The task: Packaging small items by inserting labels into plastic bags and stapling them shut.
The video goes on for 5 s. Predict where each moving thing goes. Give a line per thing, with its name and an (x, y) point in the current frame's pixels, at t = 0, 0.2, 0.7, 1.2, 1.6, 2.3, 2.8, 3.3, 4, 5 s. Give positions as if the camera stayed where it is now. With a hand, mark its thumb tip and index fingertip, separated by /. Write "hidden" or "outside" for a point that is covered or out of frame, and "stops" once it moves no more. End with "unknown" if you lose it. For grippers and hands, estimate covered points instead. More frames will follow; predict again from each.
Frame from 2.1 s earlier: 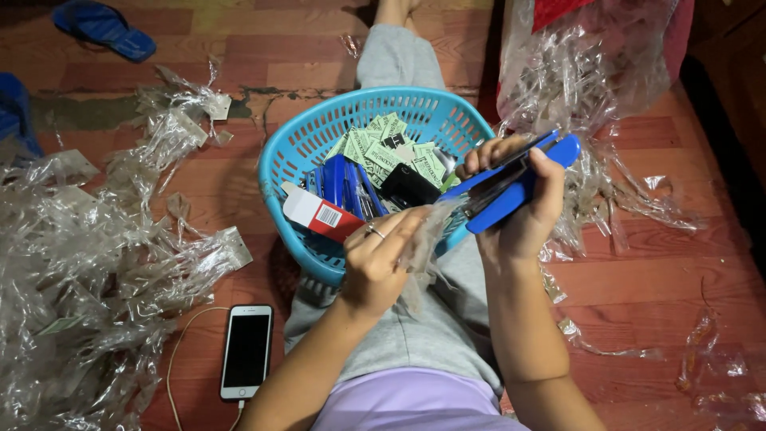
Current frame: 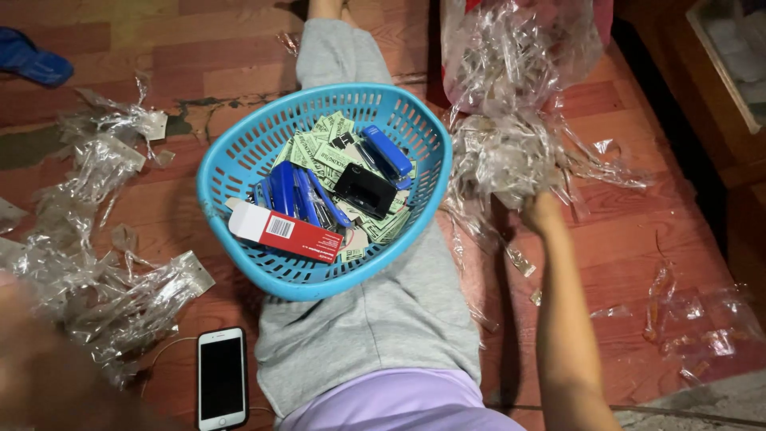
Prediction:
bunch of small clear plastic bags: (522, 198) (532, 211) (498, 264) (433, 254) (428, 262) (429, 243) (410, 245) (429, 244) (407, 230) (419, 233)
left hand: (130, 211)/(82, 170) (205, 218)/(161, 173) (512, 290)/(510, 245) (466, 286)/(461, 278) (463, 297)/(461, 289) (455, 281)/(463, 272) (430, 230)/(453, 227) (449, 281)/(451, 268) (424, 234)/(431, 274) (432, 230)/(448, 232)
right hand: (529, 204)/(527, 211) (552, 210)/(556, 221) (517, 278)/(524, 276) (465, 242)/(452, 205) (448, 239)/(441, 217) (654, 112)/(666, 113) (432, 307)/(434, 298) (476, 215)/(470, 204) (646, 171)/(632, 180) (465, 234)/(483, 227)

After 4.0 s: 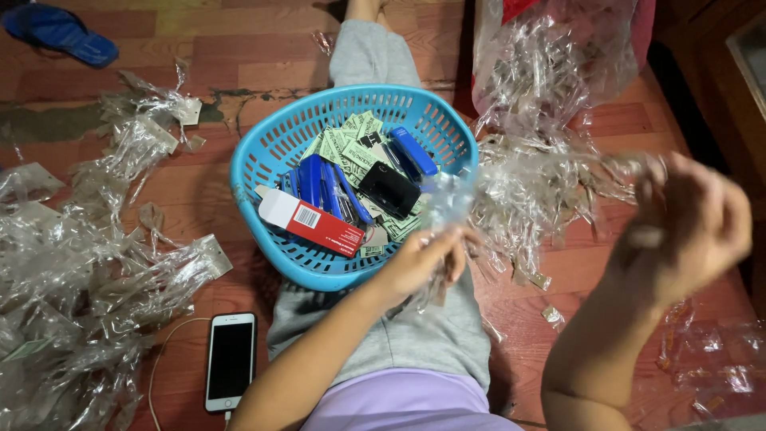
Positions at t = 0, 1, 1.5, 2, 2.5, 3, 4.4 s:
bunch of small clear plastic bags: (440, 227) (453, 231) (458, 247) (465, 248) (467, 257) (404, 231) (411, 221)
left hand: (458, 233)/(461, 273) (468, 229)/(482, 232) (477, 242)/(491, 274) (465, 233)/(487, 241) (470, 240)/(478, 248) (399, 205)/(421, 229) (399, 219)/(421, 207)
right hand: (694, 185)/(678, 194) (498, 236)/(517, 231) (474, 228)/(492, 220) (483, 243)/(506, 237) (469, 228)/(489, 223) (389, 146)/(398, 128) (411, 227)/(439, 222)

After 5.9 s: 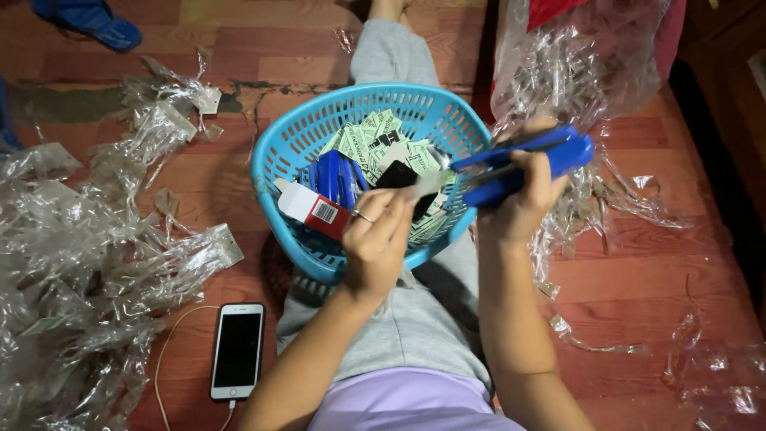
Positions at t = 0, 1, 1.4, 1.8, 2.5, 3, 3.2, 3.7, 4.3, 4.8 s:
blue stapler: (527, 165) (442, 135) (440, 153) stops
black hole punch: (400, 181) (400, 181) (403, 177) (472, 136) (439, 180) (435, 183) (414, 194) stops
bunch of small clear plastic bags: (409, 206) (393, 234) (377, 238) (381, 248) (393, 248) (392, 260) (377, 251) (379, 254) (400, 263) (384, 240)
green printed paper label: (436, 182) (394, 157) (369, 156) (398, 182) (408, 182) (404, 180) (385, 173) (354, 177) (361, 196) (361, 196)
bunch of small clear plastic bags: hidden hidden hidden hidden hidden hidden hidden hidden (530, 253) (545, 278)
left hand: (413, 192)/(414, 191) (388, 189)/(400, 181) (354, 178)/(374, 189) (376, 193)/(390, 203) (399, 200)/(406, 198) (394, 201)/(404, 206) (369, 188)/(384, 203) (353, 187)/(344, 175) (369, 193)/(333, 159) (546, 317)/(551, 231)
right hand: (514, 141)/(531, 131) (423, 123)/(435, 135) (395, 186)/(408, 172) (477, 151)/(495, 99) (439, 209)/(430, 161) (446, 141)/(437, 160) (419, 140)/(414, 161) (527, 214)/(536, 208) (539, 250)/(544, 256) (577, 289)/(595, 296)

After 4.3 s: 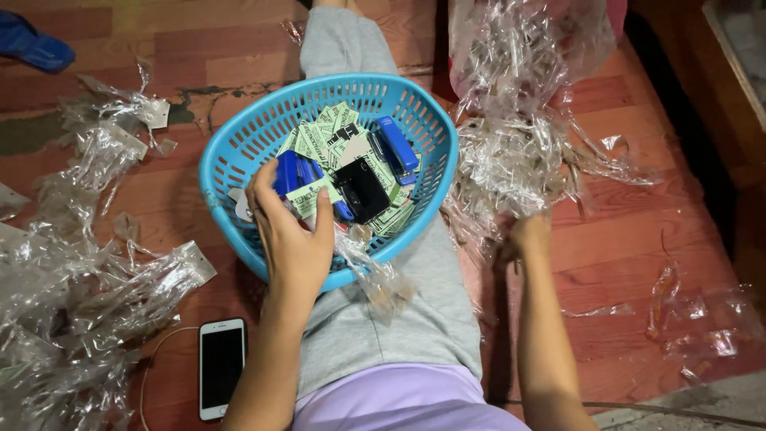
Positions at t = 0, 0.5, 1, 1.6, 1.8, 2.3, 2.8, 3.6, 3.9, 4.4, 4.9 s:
bunch of small clear plastic bags: (363, 261) (325, 243) stops
bunch of small clear plastic bags: (509, 227) (513, 256) (479, 207) (473, 249) (468, 252) (460, 241) (453, 244) (466, 257) (472, 252) (456, 254) (481, 252)
left hand: (322, 192)/(276, 162) (516, 296)/(512, 208) (487, 238)/(480, 256) (502, 286)/(497, 270) (490, 304)/(491, 294) (483, 248)/(491, 249) (477, 227)/(481, 232) (476, 243)/(471, 274) (483, 257)/(485, 267) (463, 224)/(452, 261) (421, 188)/(432, 190)
right hand: (517, 223)/(523, 228) (547, 262)/(566, 267) (565, 188)/(558, 158) (485, 241)/(467, 201) (493, 248)/(479, 234) (506, 217)/(513, 208) (493, 240)/(509, 232) (498, 242)/(516, 234) (507, 211)/(524, 206) (470, 257)/(479, 248) (564, 233)/(581, 222)

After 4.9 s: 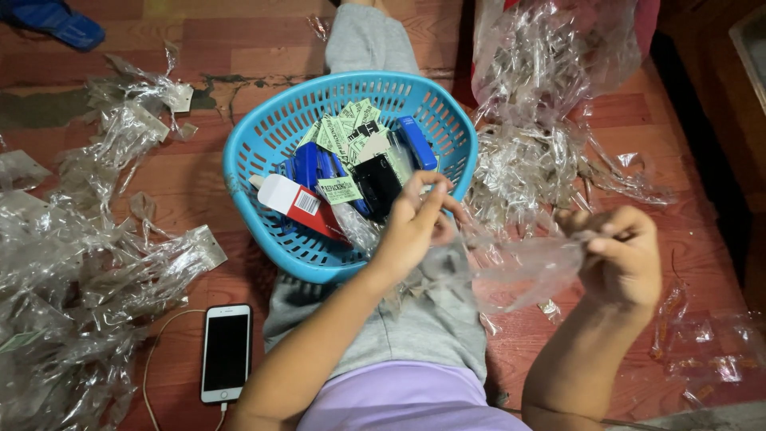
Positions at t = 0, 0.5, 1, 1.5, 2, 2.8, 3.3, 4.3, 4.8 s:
bunch of small clear plastic bags: (358, 229) (358, 229) (358, 229) (358, 229) (358, 229) (358, 229) (358, 229) (358, 229) (372, 244)
bunch of small clear plastic bags: (503, 257) (526, 257) (516, 270) (508, 264) (504, 252) (432, 236) (471, 236) (472, 227) (318, 246)
small clear plastic bag: hidden hidden hidden hidden hidden (502, 244) (492, 284) hidden hidden
left hand: (448, 190)/(457, 192) (457, 195)/(477, 196) (517, 216)/(539, 212) (516, 240)/(527, 217) (520, 237)/(523, 218) (441, 178)/(449, 170) (485, 213)/(488, 200) (461, 206)/(483, 201) (285, 178)/(317, 189)
right hand: (588, 245)/(606, 235) (663, 265)/(676, 253) (560, 288)/(568, 276) (538, 222)/(557, 213) (532, 213)/(565, 190) (509, 244)/(515, 239) (509, 267)/(523, 257) (477, 182)/(511, 161) (366, 197)/(364, 185)

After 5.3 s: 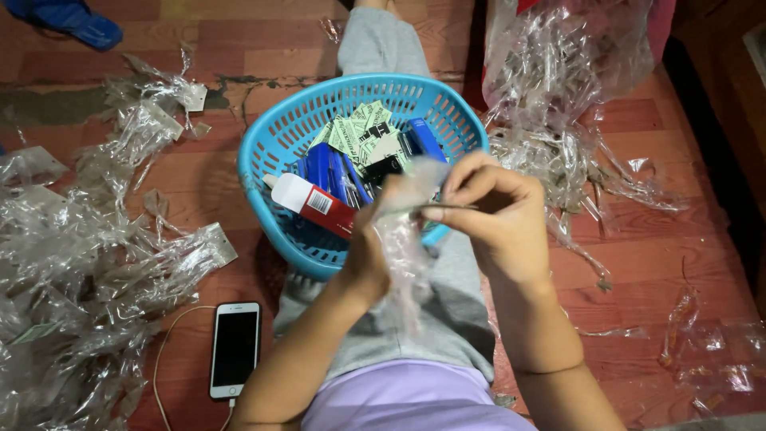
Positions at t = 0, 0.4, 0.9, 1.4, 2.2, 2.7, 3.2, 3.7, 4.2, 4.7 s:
blue stapler: (424, 142) (424, 142) (424, 142) (423, 131) (489, 144) (484, 154) (425, 135) (421, 153) stops
bunch of small clear plastic bags: (405, 261) (403, 248) (407, 231) (396, 222) (422, 226) (414, 238) (415, 238) (431, 284) (411, 240) (396, 230)
green printed paper label: (419, 210) (427, 175) (435, 166) (412, 157) (435, 174) (416, 190) (422, 169) (457, 237) (375, 167) (373, 179)
bunch of small clear plastic bags: (403, 249) (402, 256) (406, 239) (398, 232) (422, 233) (414, 247) (409, 249) (428, 297) (415, 252) (402, 237)
few small clear plastic bags: hidden hidden hidden hidden hidden hidden hidden (525, 191) (531, 188) (546, 241)
left hand: (416, 198)/(419, 201) (436, 201)/(428, 224) (421, 193)/(428, 186) (401, 177)/(404, 191) (425, 185)/(427, 181) (424, 191)/(425, 190) (430, 196)/(441, 206) (467, 261)/(478, 252) (380, 180)/(337, 151) (537, 269)/(546, 225)
right hand: (425, 219)/(452, 207) (439, 186)/(470, 178) (435, 173)/(483, 138) (433, 141)/(438, 136) (535, 103)/(472, 124) (526, 124)/(467, 146) (405, 145)/(425, 142) (507, 185)/(522, 186) (531, 173)/(536, 169) (558, 247)/(554, 243)

